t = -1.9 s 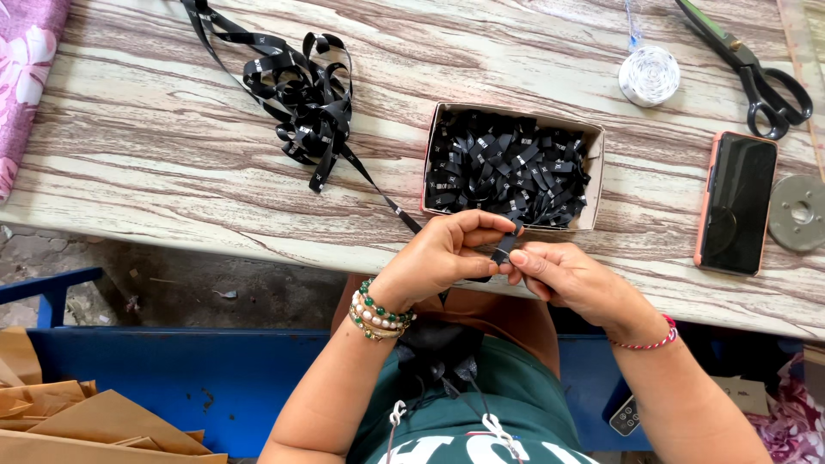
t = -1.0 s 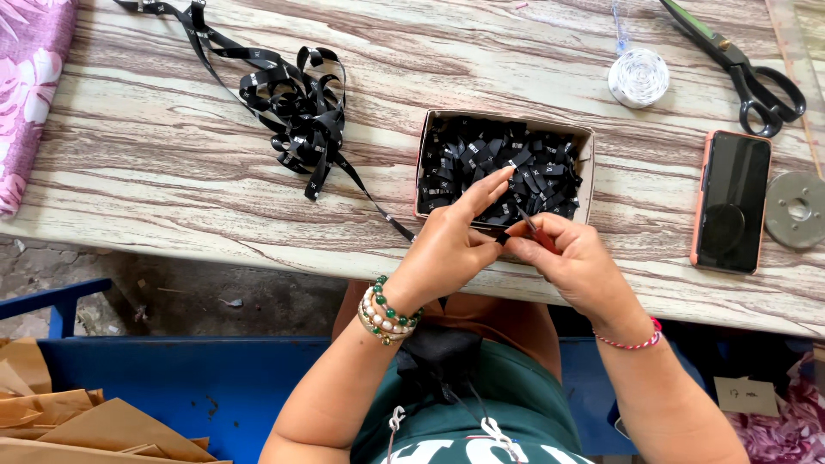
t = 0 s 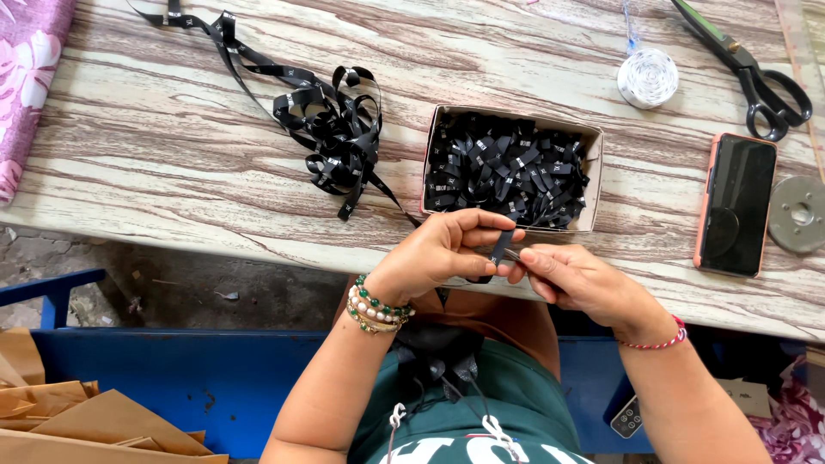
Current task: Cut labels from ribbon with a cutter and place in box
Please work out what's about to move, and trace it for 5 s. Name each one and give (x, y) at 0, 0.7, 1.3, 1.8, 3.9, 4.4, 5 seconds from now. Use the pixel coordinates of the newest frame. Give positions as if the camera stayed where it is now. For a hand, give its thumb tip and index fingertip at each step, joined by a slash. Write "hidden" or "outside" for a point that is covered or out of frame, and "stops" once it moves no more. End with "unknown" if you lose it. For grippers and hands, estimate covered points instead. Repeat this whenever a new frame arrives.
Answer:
black printed label ribbon: (335, 139) (339, 138) (339, 139) (324, 135) (223, 128) (260, 127) (241, 154)
small red thread snips: (521, 258) (514, 257) (559, 219) (617, 217) hidden (583, 236) (559, 218)
left hand: (497, 270)/(514, 226) (498, 272)/(517, 228) (499, 246)/(526, 176) (428, 192)/(431, 170) (107, 101)/(126, 91) (483, 232)/(496, 198) (504, 272)/(515, 234)
right hand: (527, 247)/(522, 282) (514, 248)/(516, 280) (537, 231)/(529, 223) (577, 235)/(572, 228) (818, 331)/(823, 322) (557, 255)/(556, 248) (558, 228)/(543, 236)

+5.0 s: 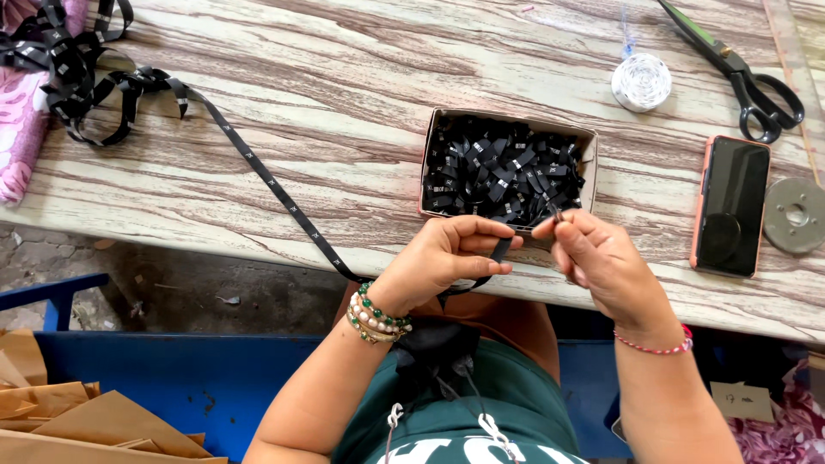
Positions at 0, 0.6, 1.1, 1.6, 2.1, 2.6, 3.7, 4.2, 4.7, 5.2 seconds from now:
small red thread snips: (557, 217) (520, 254) (536, 236) (543, 211) (543, 213) (550, 209) (513, 259) (535, 233) (557, 207) (554, 246)
left hand: (503, 269)/(514, 232) (495, 272)/(510, 220) (493, 278)/(506, 205) (494, 278)/(502, 216) (493, 275)/(500, 234) (492, 277)/(508, 226) (496, 277)/(513, 228) (500, 260)/(522, 200) (515, 252)/(535, 184) (510, 264)/(526, 224)
right hand: (556, 226)/(541, 234) (526, 240)/(535, 288) (535, 241)/(526, 262) (515, 227)/(518, 225) (521, 225)/(521, 225) (538, 222)/(532, 230) (511, 244)/(522, 286) (546, 232)/(540, 267) (535, 227)/(536, 223) (561, 230)/(543, 258)

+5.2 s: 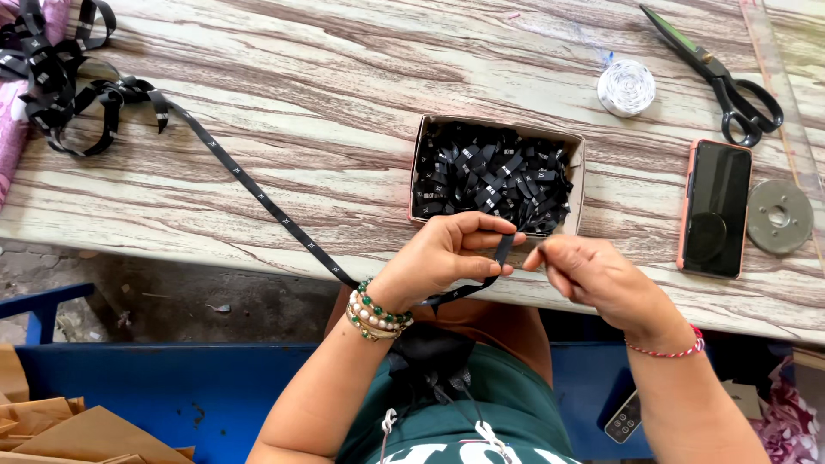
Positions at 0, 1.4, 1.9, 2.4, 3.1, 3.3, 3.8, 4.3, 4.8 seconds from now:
black printed label ribbon: (229, 162) (231, 162) (234, 160) (237, 162) (235, 159) (236, 160) (237, 157) (241, 151) (238, 158)
small red thread snips: (544, 250) (542, 227) (548, 236) (514, 266) (509, 269) (516, 256) (535, 230) (551, 214) (516, 262)
left hand: (501, 269)/(516, 228) (499, 256)/(514, 162) (498, 273)/(513, 233) (496, 286)/(513, 237) (497, 286)/(515, 237) (497, 277)/(515, 222) (494, 256)/(522, 172) (503, 265)/(522, 237) (491, 277)/(510, 233)
right hand: (551, 234)/(534, 262) (520, 239)/(518, 239) (547, 235)/(536, 255) (514, 247)/(533, 301) (508, 260)/(522, 298) (522, 252)/(520, 286) (511, 241)/(509, 238) (529, 221)/(528, 227) (524, 247)/(518, 288)

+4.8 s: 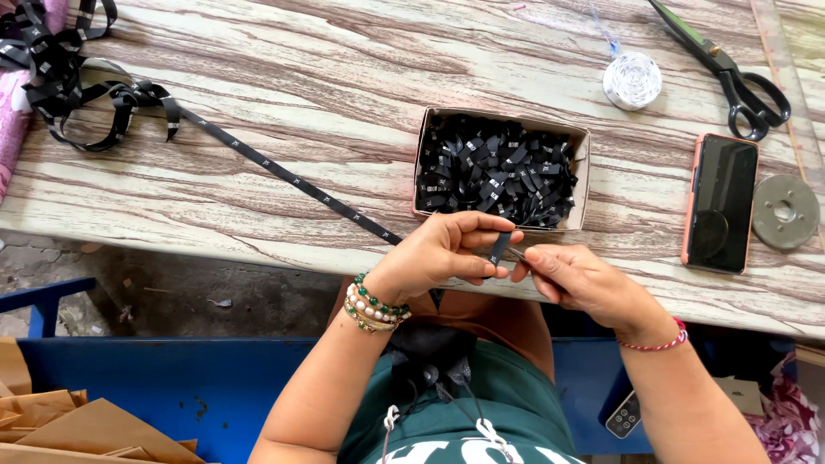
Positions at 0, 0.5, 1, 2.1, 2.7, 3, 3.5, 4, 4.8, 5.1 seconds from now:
black printed label ribbon: (242, 148) (243, 146) (241, 147) (239, 155) (239, 155) (236, 153) (244, 149) (223, 143) stops
small red thread snips: (521, 255) (514, 255) (527, 235) (528, 257) (514, 260) (527, 238) (542, 228) (561, 216) (517, 256) (515, 258)
left hand: (496, 269)/(516, 226) (500, 274)/(519, 232) (500, 260)/(519, 203) (500, 269)/(518, 228) (500, 274)/(520, 232) (501, 260)/(522, 207) (500, 257)/(523, 168) (504, 268)/(526, 233) stops
right hand: (529, 240)/(523, 282) (517, 243)/(524, 284) (538, 233)/(529, 265) (538, 242)/(526, 273) (513, 252)/(514, 285) (535, 238)/(528, 268) (519, 240)/(519, 235) (546, 227)/(541, 232) (520, 246)/(527, 285) (517, 252)/(515, 286)

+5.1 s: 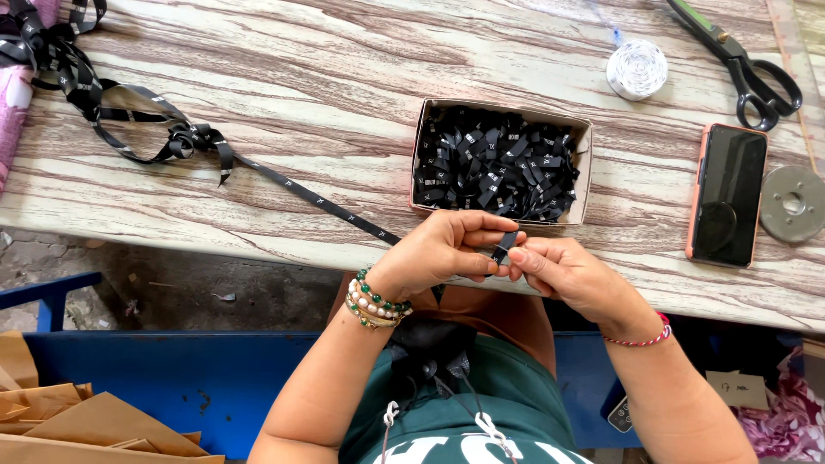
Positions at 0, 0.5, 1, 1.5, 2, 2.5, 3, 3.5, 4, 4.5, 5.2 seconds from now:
black printed label ribbon: (213, 142) (205, 139) (220, 153) (229, 158) (235, 157) (232, 158) (235, 159) (268, 168) (271, 172) (271, 172) (263, 170)
small red thread snips: (513, 254) (546, 224) (558, 209) (527, 254) (515, 252) (521, 236) (543, 226) (553, 213) (523, 257) (518, 256) (538, 239)
left hand: (497, 269)/(518, 226) (493, 247)/(507, 182) (496, 255)/(520, 218) (498, 269)/(516, 221) (496, 272)/(516, 225) (502, 266)/(517, 210) (504, 253)/(517, 180) (503, 267)/(525, 226) (502, 275)/(526, 225) (501, 275)/(524, 227) (498, 254)/(512, 187)
right hand: (515, 247)/(513, 281) (545, 224)/(532, 242) (529, 219)/(529, 219) (540, 240)/(525, 270) (519, 241)/(526, 282) (530, 235)/(522, 272) (518, 234)/(519, 233) (549, 219)/(537, 231) (531, 244)/(532, 288) (522, 243)/(529, 286) (549, 233)/(537, 266)

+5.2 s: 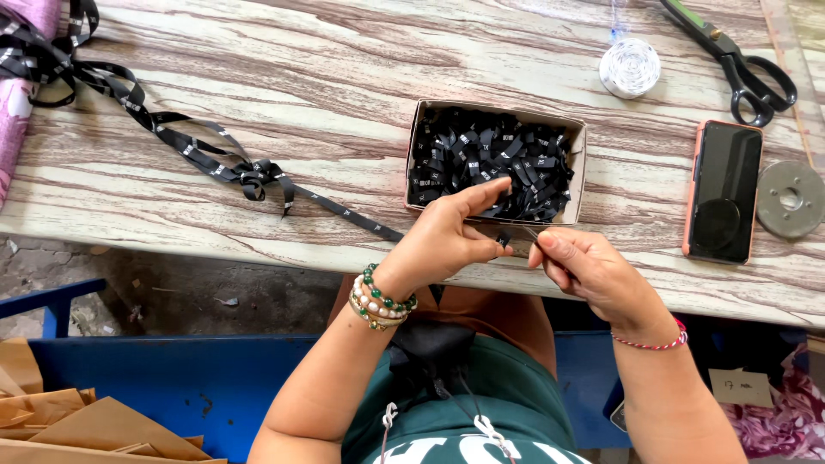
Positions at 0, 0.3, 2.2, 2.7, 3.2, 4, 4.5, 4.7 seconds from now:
black printed label ribbon: (260, 173) (262, 172) (225, 161) (243, 161) (258, 153) (260, 161) (262, 157) (268, 156)
small red thread snips: (535, 237) (550, 221) hidden hidden hidden (546, 224) (539, 232) (514, 248)
left hand: (495, 253)/(508, 186) (490, 247)/(509, 179) (154, 167)/(148, 135) (307, 182)/(312, 184) (237, 187)/(231, 139) (514, 270)/(511, 256) (489, 257)/(499, 222) (484, 258)/(499, 220)
right hand: (545, 232)/(535, 264) (557, 222)/(541, 242) (731, 226)/(733, 243) unknown

